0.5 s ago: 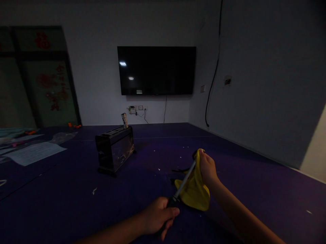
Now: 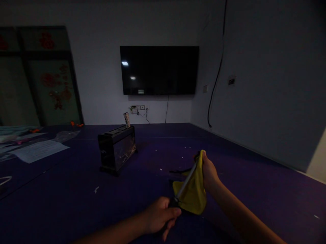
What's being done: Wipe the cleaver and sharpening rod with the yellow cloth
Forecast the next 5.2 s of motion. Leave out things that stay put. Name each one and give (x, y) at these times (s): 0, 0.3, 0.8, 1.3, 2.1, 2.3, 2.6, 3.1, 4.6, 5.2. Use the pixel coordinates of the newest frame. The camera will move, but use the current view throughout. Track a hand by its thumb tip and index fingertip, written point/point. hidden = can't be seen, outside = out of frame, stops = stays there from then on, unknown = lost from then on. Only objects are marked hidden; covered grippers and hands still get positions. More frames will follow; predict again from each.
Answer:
black-handled sharpening rod: (185, 183) (185, 182) (185, 182) (182, 182) (183, 181) (183, 183) (183, 184) (183, 184) (177, 181) (178, 180)
yellow cloth with gray backing: (195, 192) (193, 193) (194, 194) (191, 199) (193, 194) (193, 193) (193, 194) (192, 197) (188, 209) (189, 206)
left hand: (182, 211)/(172, 225) (181, 210)/(172, 226) (182, 211)/(173, 225) (181, 208)/(174, 224) (181, 208)/(175, 220) (181, 210)/(172, 223) (181, 210)/(172, 225) (181, 209)/(173, 223) (179, 206)/(177, 215) (179, 201)/(176, 208)

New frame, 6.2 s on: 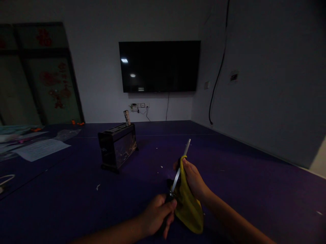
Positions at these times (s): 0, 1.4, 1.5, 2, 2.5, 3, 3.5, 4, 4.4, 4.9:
black-handled sharpening rod: (177, 178) (166, 165) (158, 162) (90, 95) (87, 110) (92, 108) (112, 100) (120, 119) (122, 116) (119, 117)
yellow cloth with gray backing: (187, 203) (185, 211) (186, 211) (185, 208) (186, 208) (186, 208) (187, 208) (186, 208) (186, 208) (184, 206)
left hand: (176, 200)/(174, 212) (168, 188)/(167, 197) (162, 180)/(161, 190) (82, 111)/(70, 116) (69, 98)/(69, 104) (80, 96)/(79, 101) (113, 89)/(113, 91) (123, 116)/(123, 121) (121, 121)/(126, 123) (116, 136)/(94, 136)
right hand: (183, 159)/(176, 168) (165, 179)/(164, 185) (166, 180)/(166, 185) (169, 175)/(174, 185) (170, 175)/(174, 185) (170, 175)/(174, 185) (171, 174)/(176, 185) (171, 175)/(175, 186) (170, 176)/(175, 186) (176, 170)/(171, 181)

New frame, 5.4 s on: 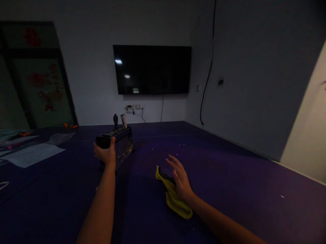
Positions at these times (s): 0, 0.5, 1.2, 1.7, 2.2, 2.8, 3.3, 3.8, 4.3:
black-handled sharpening rod: (116, 122) (115, 122) (125, 107) (158, 110) (175, 103) (209, 116) (205, 118) (196, 120) (195, 120)
black knife block: (118, 146) (117, 146) (129, 138) (156, 143) (179, 131) (200, 143) (199, 143) (195, 145) (191, 147)
cleaver with patterned handle: (124, 121) (123, 121) (140, 107) (172, 110) (185, 106) (215, 120) (209, 121) (200, 123) (198, 124)
left hand: (114, 139)/(95, 141) (113, 139)/(97, 141) (109, 129)/(108, 127) (137, 130)/(137, 126) (117, 122)/(111, 117) (103, 121)/(111, 126) (116, 127)/(112, 126) (109, 129)/(111, 125) (108, 125)/(112, 124)
right hand: (173, 172)/(167, 161) (173, 182)/(172, 162) (162, 140)/(174, 125) (175, 130)/(173, 120) (186, 125)/(206, 113) (208, 135)/(229, 135) (203, 136)/(225, 136) (197, 136)/(217, 135) (189, 126)/(203, 118)

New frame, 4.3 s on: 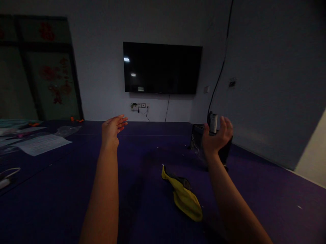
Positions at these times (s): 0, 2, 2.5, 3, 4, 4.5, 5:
left hand: (122, 117)/(125, 117) (128, 114)/(122, 124) (194, 140)/(186, 162) (195, 137)/(186, 162) (140, 116)/(135, 125) (107, 116)/(102, 129) (107, 115)/(104, 127)
right hand: (205, 124)/(221, 117) (214, 133)/(216, 135) (180, 121)/(161, 138) (177, 124)/(168, 141) (200, 115)/(195, 126) (233, 120)/(233, 131) (238, 126)/(226, 132)

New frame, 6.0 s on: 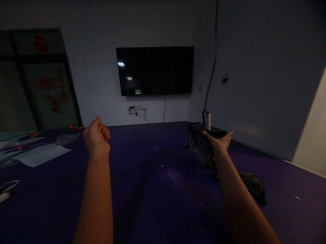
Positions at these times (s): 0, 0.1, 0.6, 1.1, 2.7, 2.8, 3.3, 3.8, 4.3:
black-handled sharpening rod: (204, 117) (204, 117) (204, 117) (204, 117) (157, 113) (155, 113) (135, 114) (129, 117) (123, 121)
black knife block: (206, 144) (206, 144) (206, 144) hidden (154, 143) (152, 144) (133, 142) (129, 144) (125, 147)
cleaver with patterned handle: (208, 121) (208, 121) (208, 121) (208, 121) (172, 115) (171, 116) (145, 113) (138, 117) (132, 120)
left hand: (101, 116)/(98, 129) (99, 117)/(96, 130) (98, 117)/(96, 131) (99, 114)/(98, 131) (136, 127)/(134, 120) (134, 128)/(133, 121) (128, 129)/(114, 126) unknown

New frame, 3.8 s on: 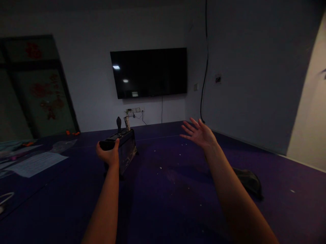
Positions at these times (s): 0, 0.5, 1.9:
black-handled sharpening rod: (124, 122) (118, 126) (118, 126)
yellow cloth with gray backing: (246, 180) (246, 180) (186, 173)
black knife block: (125, 149) (121, 152) (117, 151)
cleaver with patterned handle: (133, 121) (126, 125) (126, 125)
right hand: (198, 119)/(189, 119) (197, 134)/(198, 133) (173, 138)/(166, 132)

